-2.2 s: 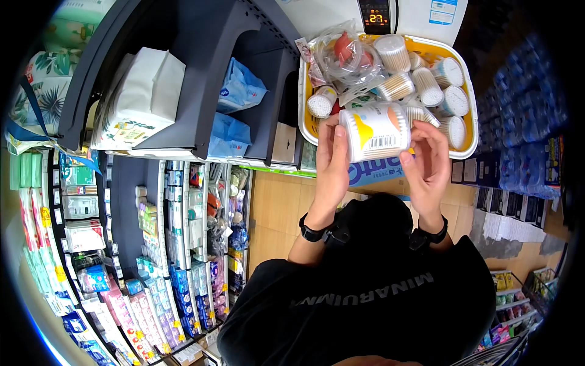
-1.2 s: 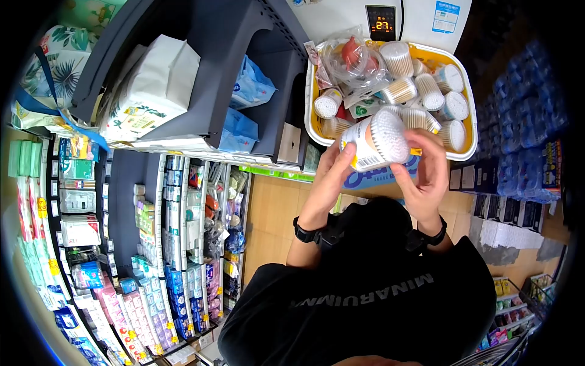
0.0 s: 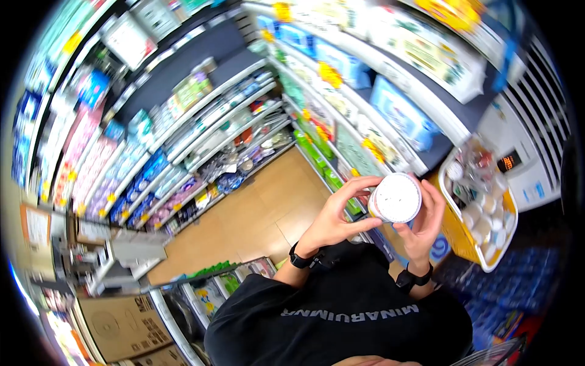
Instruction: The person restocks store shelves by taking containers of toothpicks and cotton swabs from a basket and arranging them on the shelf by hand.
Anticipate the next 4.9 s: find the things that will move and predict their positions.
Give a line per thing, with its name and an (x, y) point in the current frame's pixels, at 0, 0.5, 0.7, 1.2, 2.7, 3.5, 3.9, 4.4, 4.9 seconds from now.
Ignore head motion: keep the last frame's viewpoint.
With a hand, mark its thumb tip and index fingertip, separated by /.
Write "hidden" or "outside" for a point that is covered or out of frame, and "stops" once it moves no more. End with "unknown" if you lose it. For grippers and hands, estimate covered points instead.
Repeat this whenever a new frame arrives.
clear cotton swab tub with white and yellow label: (395, 199) (243, 201) (231, 196) (225, 150) (203, 65) (221, 63) (226, 66) (223, 64) (220, 62)
left hand: (379, 223)/(380, 181) (243, 226)/(221, 198) (230, 220)/(210, 195) (225, 169)/(209, 149) (198, 70)/(193, 66) (202, 69)/(201, 69) (196, 70)/(196, 71) (194, 72)/(194, 72) (188, 72)/(188, 70)
right hand: (391, 224)/(426, 181) (247, 222)/(255, 175) (235, 217)/(240, 172) (228, 163)/(231, 127) (207, 60)/(208, 53) (219, 64)/(219, 54) (224, 63)/(224, 58) (224, 61)/(224, 56) (217, 59)/(217, 54)

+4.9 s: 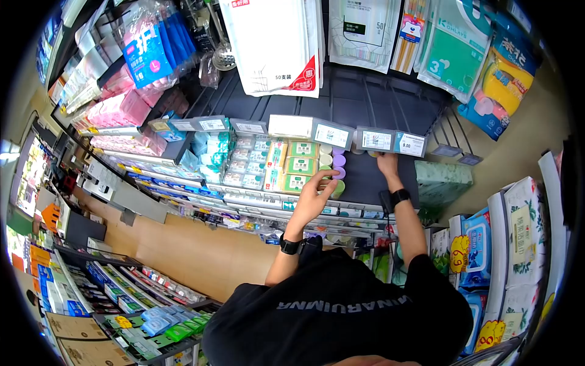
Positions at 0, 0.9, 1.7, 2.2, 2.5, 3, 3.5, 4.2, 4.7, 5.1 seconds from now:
left hand: (337, 183)/(338, 174) (312, 301)/(311, 286) outside/(302, 355) outside outside outside outside unknown
right hand: (376, 149)/(380, 140) (362, 310)/(374, 287) outside outside outside outside unknown

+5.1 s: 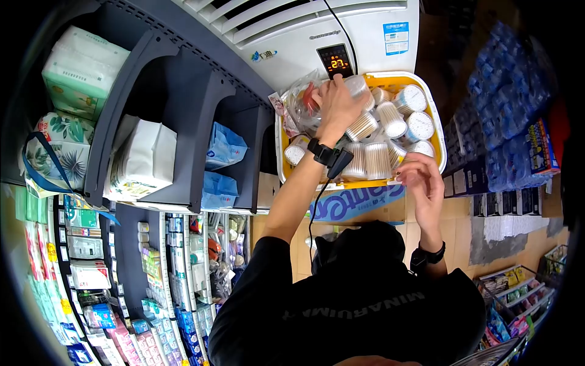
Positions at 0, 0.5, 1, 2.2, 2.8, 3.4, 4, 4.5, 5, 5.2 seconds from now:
clear cotton swab tub with white and yellow label: (357, 91) (357, 89) (349, 107) (351, 175) (348, 171) (349, 175) (352, 173) (352, 171) stops
left hand: (367, 97)/(340, 79) (365, 95)/(336, 74) (357, 123)/(314, 85) (311, 181)/(304, 154) (306, 177)/(305, 155) (313, 181)/(304, 163) (320, 189)/(309, 171) (321, 190)/(307, 172) (312, 174)/(305, 158) (321, 182)/(311, 156)
right hand: (410, 176)/(409, 155) (408, 174)/(406, 156) (378, 170)/(395, 133) (351, 197)/(360, 142) (341, 200)/(359, 143) (363, 179)/(356, 150) (376, 168)/(358, 150) (369, 167)/(353, 151) (358, 177)/(357, 152) (359, 178)/(359, 154)

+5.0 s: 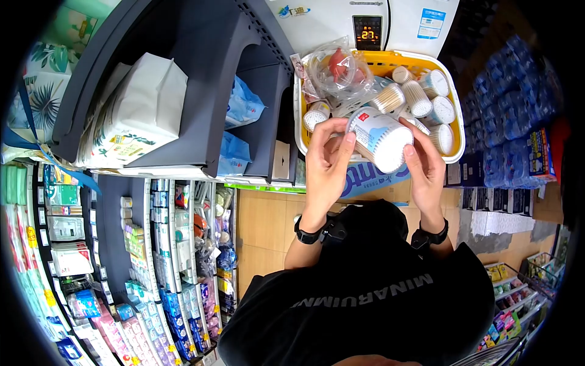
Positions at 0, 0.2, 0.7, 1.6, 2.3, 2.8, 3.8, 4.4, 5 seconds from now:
clear cotton swab tub with white and yellow label: (380, 139) (384, 140) (379, 143) (379, 141) (382, 139) (376, 154) (219, 271) (148, 306) (139, 301)
left hand: (355, 139)/(346, 121) (369, 148)/(353, 119) (369, 155)/(346, 114) (343, 134)/(348, 122) (343, 135)/(352, 129) (363, 167)/(350, 143) (262, 270)/(223, 245) (176, 299)/(158, 289) (162, 295)/(149, 288)
right hand: (408, 146)/(404, 121) (408, 148)/(406, 124) (398, 160)/(402, 128) (395, 162)/(406, 131) (401, 155)/(408, 130) (399, 162)/(406, 126) (282, 236)/(268, 203) (179, 281)/(162, 264) (164, 289)/(148, 268)

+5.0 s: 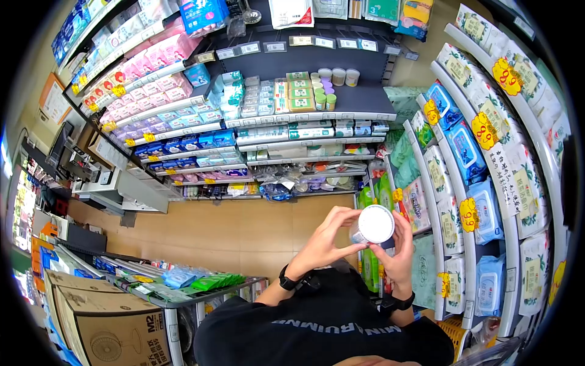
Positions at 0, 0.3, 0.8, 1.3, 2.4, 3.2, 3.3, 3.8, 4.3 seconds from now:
clear cotton swab tub with white and yellow label: (373, 226) (367, 195) (360, 117) (354, 90) (337, 85) stops
left hand: (364, 247)/(361, 212) (360, 213)/(357, 180) (357, 127)/(349, 107) (352, 98)/(344, 88) (337, 94)/(332, 89) (329, 94)/(325, 88) (328, 93)/(324, 86) (327, 88)/(324, 80) (331, 115)/(328, 103)
right hand: (370, 246)/(394, 213) (366, 213)/(386, 181) (360, 129)/(370, 107) (354, 95)/(363, 81) (334, 87)/(344, 77) (338, 89)/(351, 79) (344, 86)/(353, 77) (381, 84)/(378, 75) (382, 120)/(381, 107)

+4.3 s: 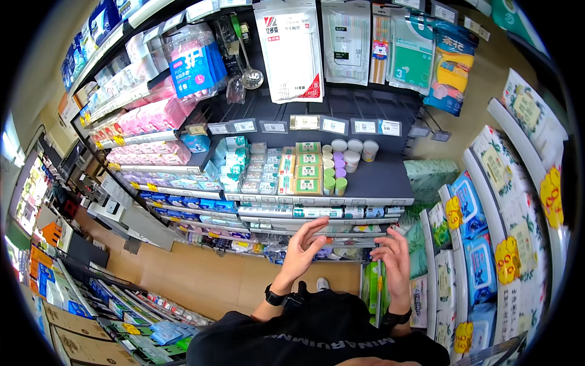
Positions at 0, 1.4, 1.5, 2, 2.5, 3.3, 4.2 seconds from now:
left hand: (325, 239)/(326, 221) outside outside unknown
right hand: (387, 253)/(390, 230) outside unknown

